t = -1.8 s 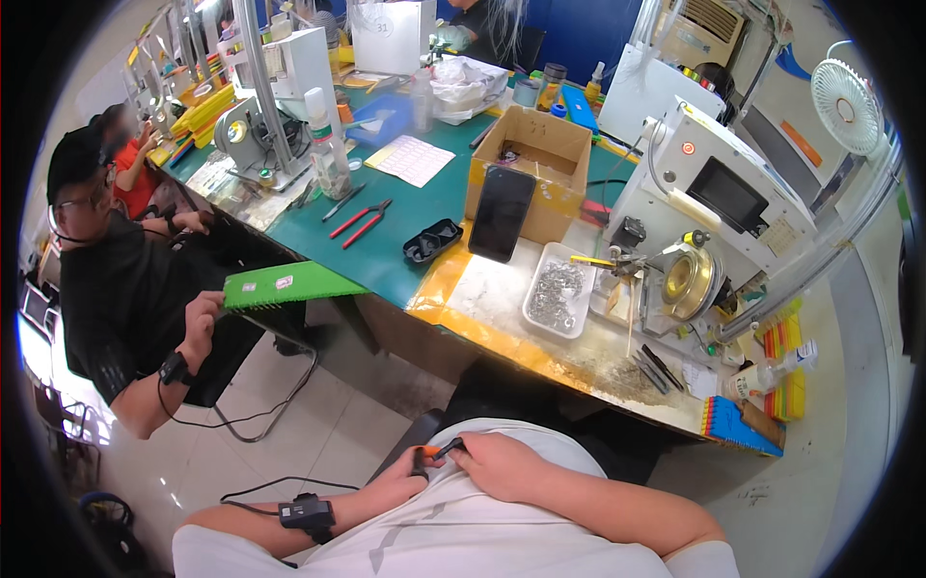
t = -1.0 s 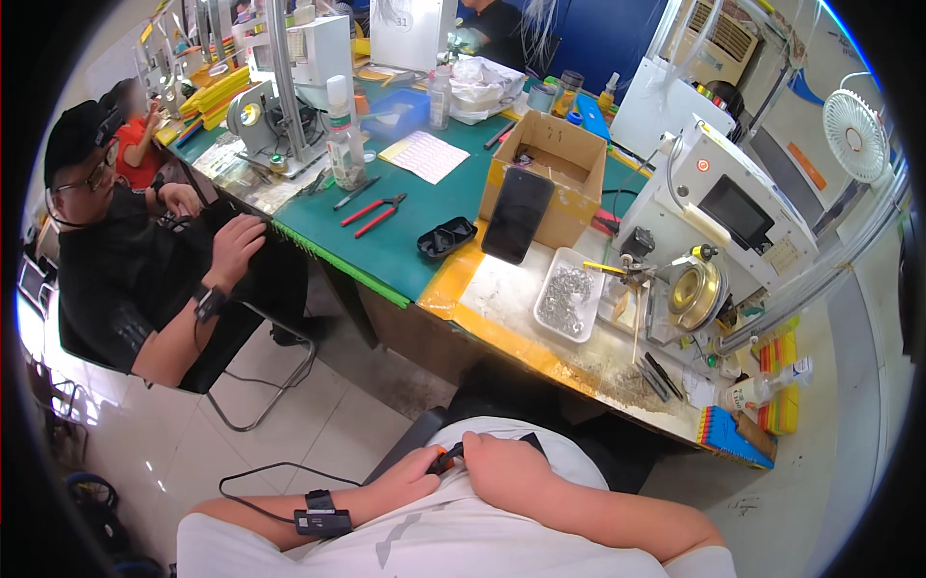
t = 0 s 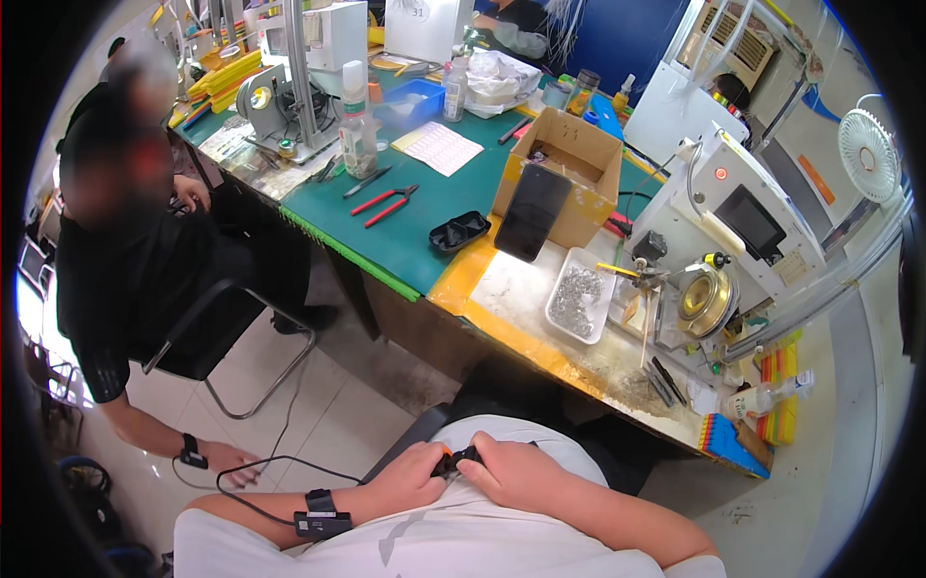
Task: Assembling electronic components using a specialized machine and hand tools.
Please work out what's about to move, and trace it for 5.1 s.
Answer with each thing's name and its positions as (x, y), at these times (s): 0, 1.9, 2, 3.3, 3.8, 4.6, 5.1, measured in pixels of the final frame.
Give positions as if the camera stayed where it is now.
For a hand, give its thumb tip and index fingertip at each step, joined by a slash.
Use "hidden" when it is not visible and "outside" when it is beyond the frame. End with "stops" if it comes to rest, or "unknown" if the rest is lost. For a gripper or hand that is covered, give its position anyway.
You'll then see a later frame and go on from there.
left hand: (441, 478)/(445, 463) (432, 488)/(440, 455) (432, 489)/(440, 456) (443, 475)/(449, 458) (451, 475)/(446, 463) (389, 449)/(394, 436) (450, 445)/(453, 434)
right hand: (461, 468)/(486, 458) (593, 562)/(595, 556) (592, 560)/(594, 555) (590, 555)/(596, 540) (581, 563)/(586, 556) (609, 522)/(615, 508) (615, 522)/(618, 494)

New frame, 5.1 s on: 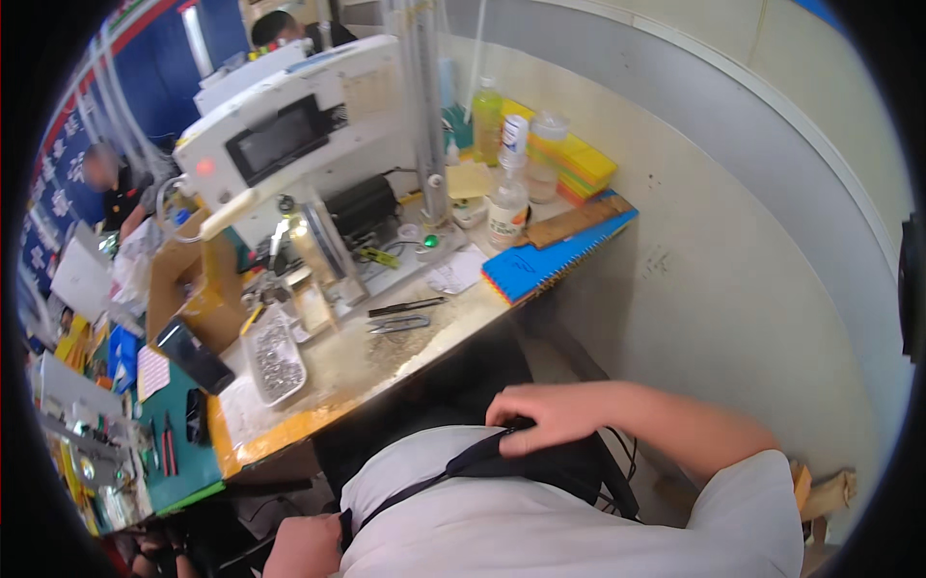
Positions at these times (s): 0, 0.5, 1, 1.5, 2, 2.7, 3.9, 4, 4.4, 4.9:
left hand: (346, 539)/(345, 528) (373, 506)/(374, 492) (475, 459)/(473, 445) (503, 457)/(507, 443) (509, 451)/(511, 433) (523, 468)/(540, 456) (527, 458)/(531, 446) (527, 457)/(526, 445) (529, 433)/(538, 425) (519, 431)/(519, 427)
right hand: (512, 458)/(500, 423) (555, 433)/(545, 426) (556, 477)/(545, 444) (564, 470)/(547, 442) (568, 475)/(555, 431) (589, 448)/(573, 433) (585, 497)/(560, 466) (584, 495)/(560, 467) (579, 475)/(555, 459) (604, 515)/(565, 469)

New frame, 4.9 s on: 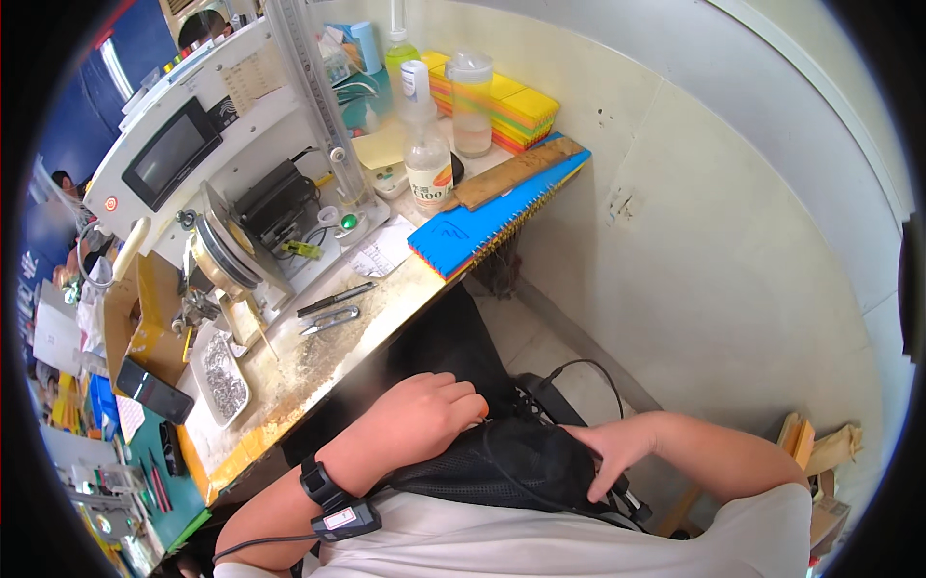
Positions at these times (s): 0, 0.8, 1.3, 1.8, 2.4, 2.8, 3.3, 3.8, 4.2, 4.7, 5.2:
left hand: (475, 420)/(474, 416) (457, 420)/(457, 410) (454, 428)/(457, 418) (439, 415)/(437, 407) (452, 410)/(447, 409) (450, 422)/(442, 400) (405, 482)/(396, 465) (409, 480)/(403, 468) (400, 477)/(397, 469) (368, 483)/(364, 478) (387, 480)/(387, 477)
right hand: (586, 502)/(539, 450) (542, 478)/(518, 440) (537, 467)/(519, 432) (532, 466)/(515, 435) (520, 482)/(489, 429) (494, 430)/(475, 398) (468, 439)/(477, 426) (469, 434)/(485, 427) (458, 431)/(465, 425) (462, 452)/(457, 426) (450, 472)/(432, 451)

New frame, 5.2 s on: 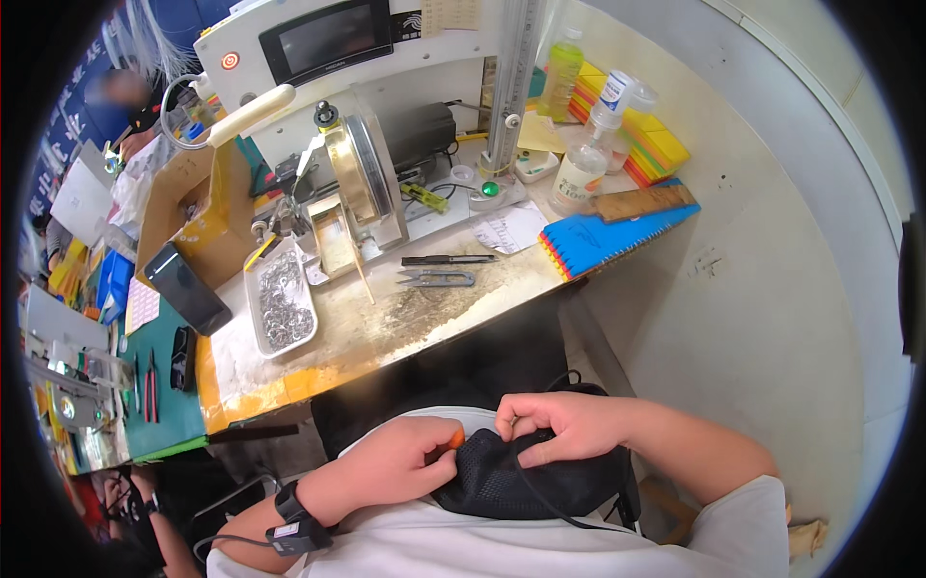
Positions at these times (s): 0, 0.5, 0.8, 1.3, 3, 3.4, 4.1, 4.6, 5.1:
black wrist camera with strap and cable: hidden hidden hidden hidden hidden (603, 457) (754, 348) (763, 389) (645, 384)
left hand: (451, 459)/(450, 455) (485, 437)/(473, 435) (490, 438)/(473, 438) (498, 452)/(501, 446) (433, 424)/(446, 422) (432, 419)/(445, 418) (457, 417)/(461, 416) (502, 488)/(495, 420) (503, 480)/(501, 422)
right hand: (522, 465)/(506, 439) (521, 456)/(491, 419) (523, 442)/(495, 421) (514, 429)/(503, 430) (586, 466)/(575, 445) (645, 381)/(636, 396) (788, 293)/(779, 304) (810, 256)/(812, 254) (661, 214)/(671, 219)

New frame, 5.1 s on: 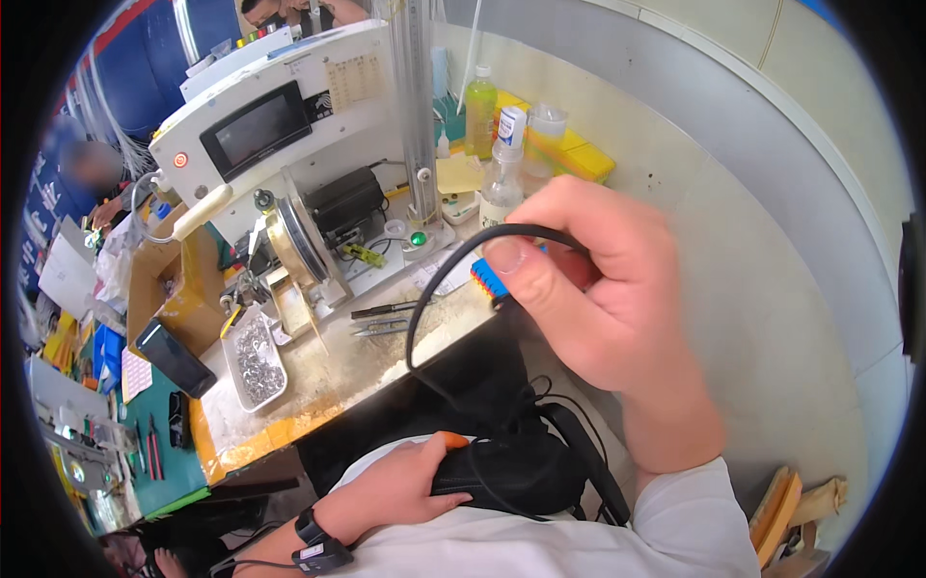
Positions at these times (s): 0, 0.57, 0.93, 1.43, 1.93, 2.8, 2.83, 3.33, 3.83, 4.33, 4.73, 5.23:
black wrist camera with strap and cable: (550, 396) (466, 396) (438, 425) (401, 462) (395, 455) hidden hidden hidden hidden hidden hidden hidden
left hand: (471, 499)/(461, 446) (446, 405)/(475, 360) (405, 390)/(449, 366) (393, 419)/(395, 423) (390, 433)/(405, 437) (471, 490)/(478, 460) (470, 490)/(477, 461) (454, 467)/(471, 462) (469, 474)/(476, 460) (484, 459)/(488, 440) (464, 470)/(458, 428) (461, 482)/(467, 454)
right hand: (493, 252)/(516, 251) (456, 357)/(453, 348) (429, 383)/(417, 396) (537, 390)/(555, 404) (544, 455)/(529, 466) (540, 473)/(538, 470) (538, 471)/(536, 468) (509, 459)/(509, 451) (516, 461)/(518, 450) (520, 459)/(514, 454) (484, 461)/(477, 472) (500, 464)/(508, 473)

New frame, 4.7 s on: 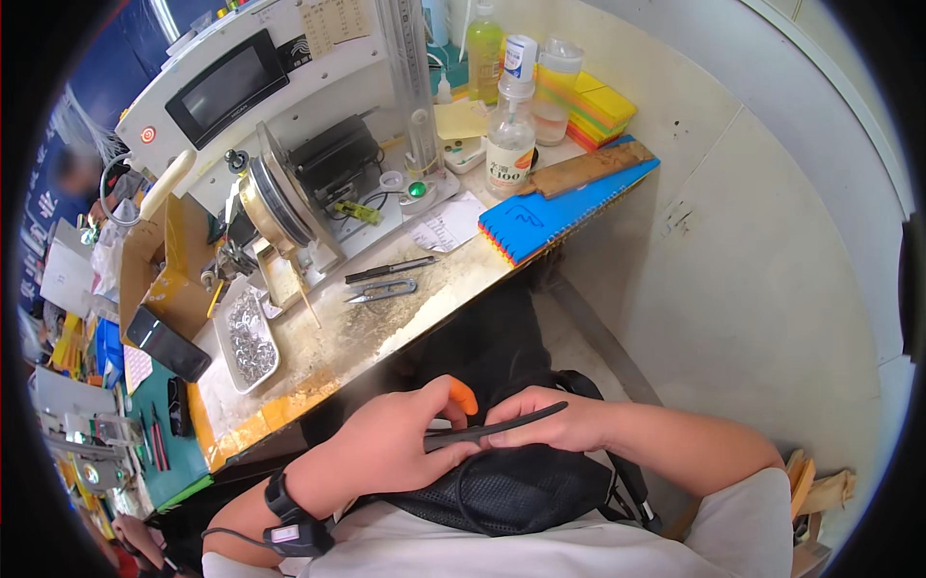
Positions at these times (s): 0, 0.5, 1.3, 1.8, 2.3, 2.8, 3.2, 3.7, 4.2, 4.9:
black wrist camera with strap and cable: hidden hidden hidden hidden (425, 405) (426, 424) (363, 438) (274, 534) (368, 522) (375, 504)
left hand: (472, 454)/(464, 406) (469, 468)/(475, 436) (460, 435)/(452, 409) (424, 371)/(417, 351) (406, 359)/(391, 339) (454, 444)/(435, 378) (391, 462)/(372, 402) (188, 540)/(237, 482) (303, 508)/(412, 479) (352, 474)/(433, 461)
right hand: (494, 443)/(487, 453) (512, 447)/(520, 454) (505, 420)/(520, 414) (562, 450)/(529, 413) (440, 433)/(421, 390) (436, 403)/(444, 395) (476, 344)/(480, 337) (550, 331)/(557, 323) (743, 285)/(736, 270) (640, 373)/(649, 232)

